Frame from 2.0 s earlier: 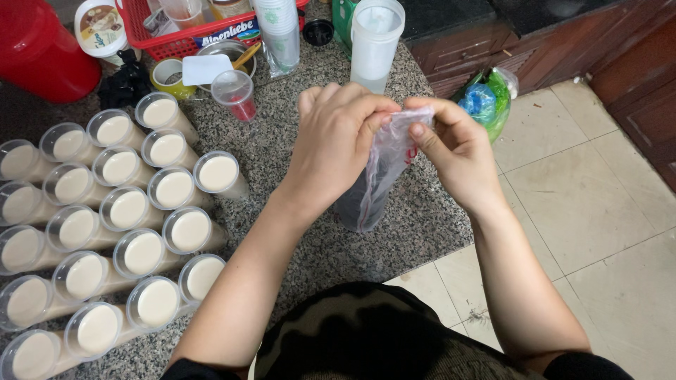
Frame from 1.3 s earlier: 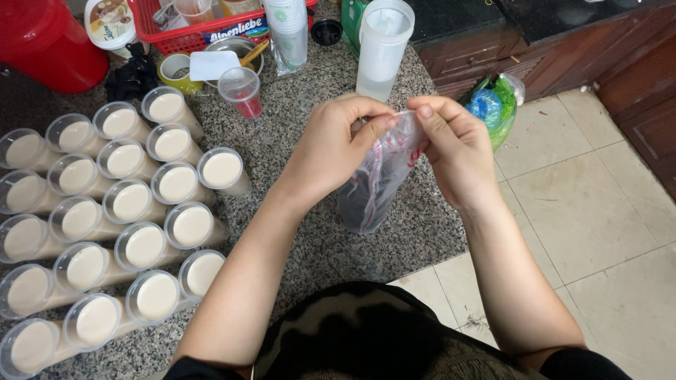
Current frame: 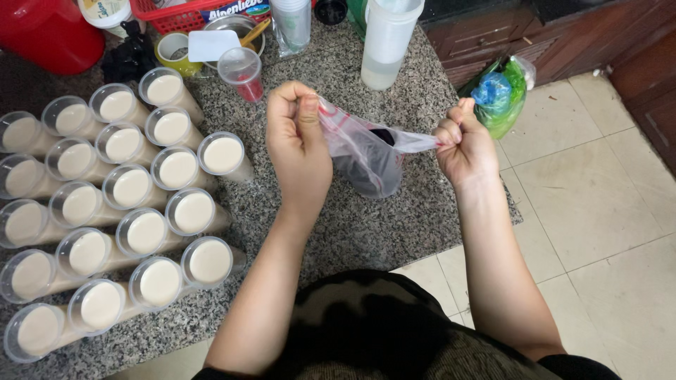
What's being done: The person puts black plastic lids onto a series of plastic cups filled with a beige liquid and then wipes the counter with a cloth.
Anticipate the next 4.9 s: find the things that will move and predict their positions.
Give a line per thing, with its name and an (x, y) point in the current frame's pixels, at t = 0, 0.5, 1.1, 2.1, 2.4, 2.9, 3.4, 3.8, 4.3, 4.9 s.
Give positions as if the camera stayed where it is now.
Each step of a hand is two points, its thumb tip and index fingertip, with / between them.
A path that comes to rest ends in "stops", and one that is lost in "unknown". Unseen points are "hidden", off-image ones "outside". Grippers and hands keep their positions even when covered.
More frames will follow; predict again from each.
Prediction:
clear plastic bag with red print: (364, 153) (358, 169) (343, 163) (361, 174) (363, 182) (363, 197) (362, 201) (366, 199) (400, 176) (429, 160)
torn strip of clear plastic: hidden hidden (425, 203) hidden hidden (423, 167) (436, 190) (440, 193) hidden hidden
stack of black lids: (372, 158) (372, 158) (372, 158) (372, 158) (372, 158) (372, 158) (372, 158) (372, 158) (481, 65) (537, 33)
left hand: (312, 98)/(315, 96) (292, 107)/(296, 107) (283, 102)/(294, 101) (336, 202)/(346, 150) (332, 179)/(334, 152) (335, 191)/(336, 176) (333, 205)/(334, 195) (356, 209)/(332, 174) (399, 176)/(358, 144) (427, 167)/(396, 137)
right hand: (469, 98)/(464, 104) (472, 126)/(463, 132) (458, 159)/(454, 166) (379, 169)/(395, 156) (382, 194)/(405, 171) (397, 184)/(398, 183) (398, 191)/(396, 188) (402, 194)/(394, 182) (487, 144)/(488, 153) (480, 122)/(501, 116)

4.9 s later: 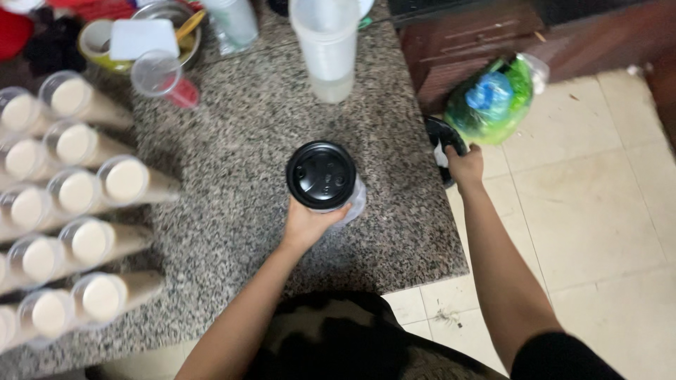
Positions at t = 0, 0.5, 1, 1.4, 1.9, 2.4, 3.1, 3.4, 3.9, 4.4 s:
clear plastic bag with red print: (354, 201) (324, 211) (293, 222) (257, 213) stops
stack of black lids: (321, 175) (262, 243) (84, 332) outside outside outside outside outside outside outside
black plastic lid: hidden hidden hidden hidden hidden hidden hidden hidden (94, 207) (59, 212)
left hand: (349, 208)/(322, 169) (342, 206)/(299, 164) (308, 233)/(256, 173) (246, 248)/(203, 186) (136, 309)/(114, 264) (79, 340)/(125, 300) (49, 371)/(77, 325) (33, 379)/(62, 330) outside/(61, 336) outside/(37, 362)
right hand: (447, 143)/(473, 138) (307, 224)/(350, 132) (274, 201)/(319, 127) (248, 224)/(299, 141) (157, 276)/(163, 236) (130, 295)/(134, 288) (66, 348)/(64, 353) (43, 346)/(37, 346) (156, 175)/(154, 152) (135, 205)/(111, 183)

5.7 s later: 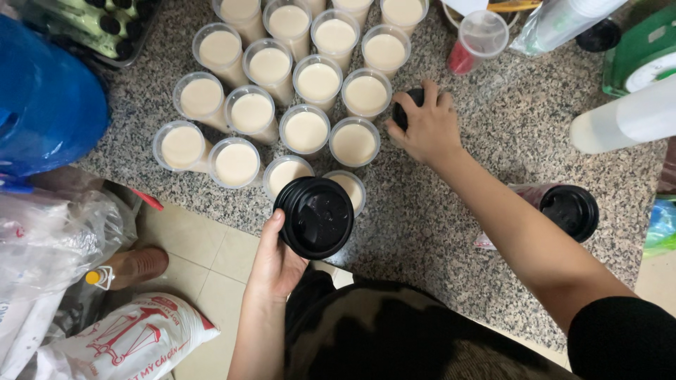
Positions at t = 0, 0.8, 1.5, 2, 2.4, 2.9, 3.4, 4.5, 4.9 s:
stack of black lids: (314, 216) (323, 218) (349, 206) (380, 199) (402, 198) (313, 210) (247, 238) (282, 217) (248, 235)
black plastic lid: (412, 109) (492, 109) stops
black plastic lid: hidden hidden hidden hidden hidden (355, 194) (338, 177) (338, 194) (308, 216)
plastic cup of beige liquid: (408, 118) (476, 125) (473, 118) stops
clear cup with red contents: (476, 42) (476, 42) (467, 43) (526, 101) (553, 111) stops
left hand: (277, 212)/(304, 201) (288, 209)/(315, 200) (314, 196)/(337, 190) (347, 182)/(368, 182) (369, 180)/(391, 178) (303, 205)/(293, 187) (226, 240)/(253, 227) (269, 213)/(241, 209) (281, 231)/(282, 189)
right hand: (389, 123)/(397, 97) (461, 122)/(480, 93) (454, 55)/(462, 12) (522, 123)/(527, 72) (515, 104)/(523, 69) (380, 172)/(380, 169) (346, 187)/(346, 172) (355, 187)/(354, 185) (319, 201)/(313, 200)

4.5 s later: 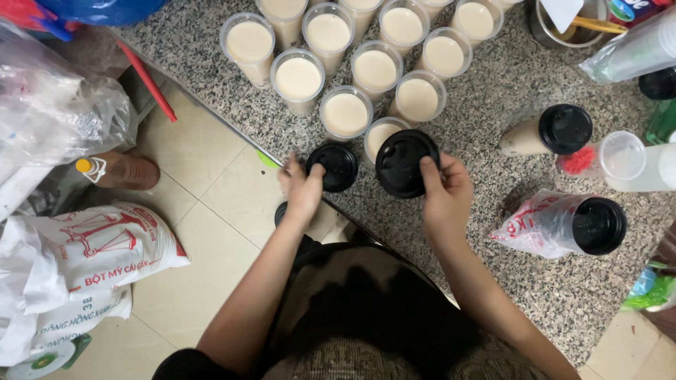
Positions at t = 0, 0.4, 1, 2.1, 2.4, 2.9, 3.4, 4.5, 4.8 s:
black plastic lid: (408, 164) (386, 170) (389, 181) (396, 174) (394, 183) (383, 150) (377, 149) (388, 164) (389, 169)
black plastic lid: hidden hidden (380, 181) (368, 194) (368, 198) (328, 179) (327, 181) (343, 182) (352, 184)
plastic cup of beige liquid: (384, 139) (384, 139) (384, 139) (384, 139) (384, 139) (384, 139) (384, 139) (387, 169) (390, 173)
left hand: (319, 160)/(290, 146) (370, 173)/(374, 135) (383, 196)/(377, 146) (351, 186)/(378, 170) (345, 181)/(377, 186) (301, 169)/(333, 165) (302, 168)/(331, 164) (319, 167)/(348, 169) (328, 170)/(357, 174)
right hand: (429, 161)/(427, 160) (395, 162)/(388, 159) (402, 159)/(399, 156) (413, 166)/(417, 143) (379, 217)/(394, 154) (371, 176)/(372, 123) (359, 166)/(374, 117) (375, 176)/(379, 143) (377, 173)/(379, 147)

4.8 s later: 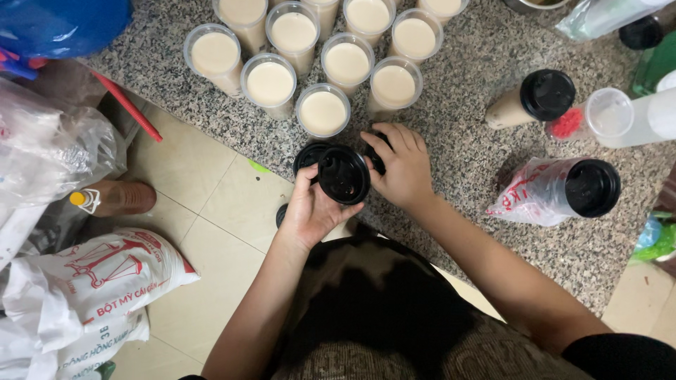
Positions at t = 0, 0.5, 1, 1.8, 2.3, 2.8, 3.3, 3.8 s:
black plastic lid: (380, 153) (401, 159) (455, 181) (461, 186) stops
black plastic lid: (343, 175) (352, 174) (397, 167) (458, 86) (409, 79) (405, 81) (403, 82) (404, 86)
plastic cup of beige liquid: (379, 157) (403, 162) (455, 184) (446, 188) stops
left hand: (317, 165)/(347, 163) (325, 161)/(356, 162) (375, 151)/(403, 158) (379, 131)/(378, 126) (383, 101)/(384, 96) (385, 107)/(391, 103) (380, 110)/(393, 113) (380, 117)/(393, 119)
right hand: (367, 160)/(365, 133) (381, 176)/(397, 133) (432, 198)/(465, 149) (463, 99)/(478, 93) (398, 97)/(409, 68) (393, 97)/(401, 60) (387, 102)/(395, 64) (386, 113)/(394, 69)

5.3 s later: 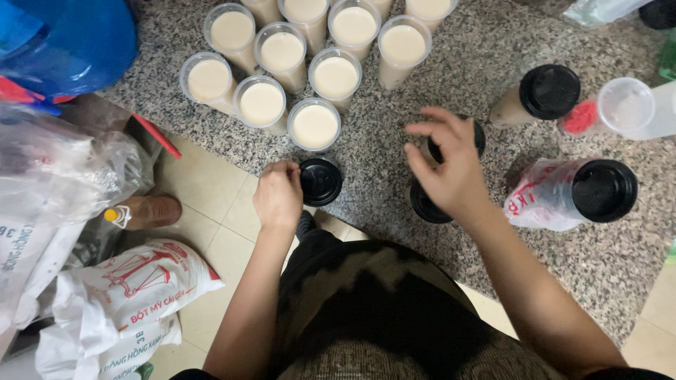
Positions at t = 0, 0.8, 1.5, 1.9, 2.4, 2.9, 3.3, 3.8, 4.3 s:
black plastic lid: hidden (389, 184) (442, 43) (419, 43) (415, 50) (439, 61) (473, 84) (483, 71) (501, 59)
small stack of black lids: hidden (374, 185) (355, 119) (348, 121) (360, 122) (360, 126) (383, 134) (402, 130) (434, 99)
plastic cup of beige liquid: (402, 49) (402, 49) (402, 49) (410, 60) (410, 65) (428, 73) (460, 93) (471, 80) (491, 65)
left hand: (294, 170)/(294, 168) (360, 157)/(362, 151) (354, 99)/(359, 90) (349, 104)/(359, 100) (359, 105)/(369, 99) (364, 110)/(371, 109) (389, 121)/(396, 116) (406, 117)/(406, 104) (408, 86)/(417, 77)
right hand: (410, 151)/(411, 132) (393, 201)/(381, 147) (432, 75)/(445, 11) (427, 73)/(413, 21) (424, 79)/(407, 33) (456, 88)/(426, 59) (493, 107)/(457, 92) (472, 97)/(458, 69) (437, 113)/(445, 64)

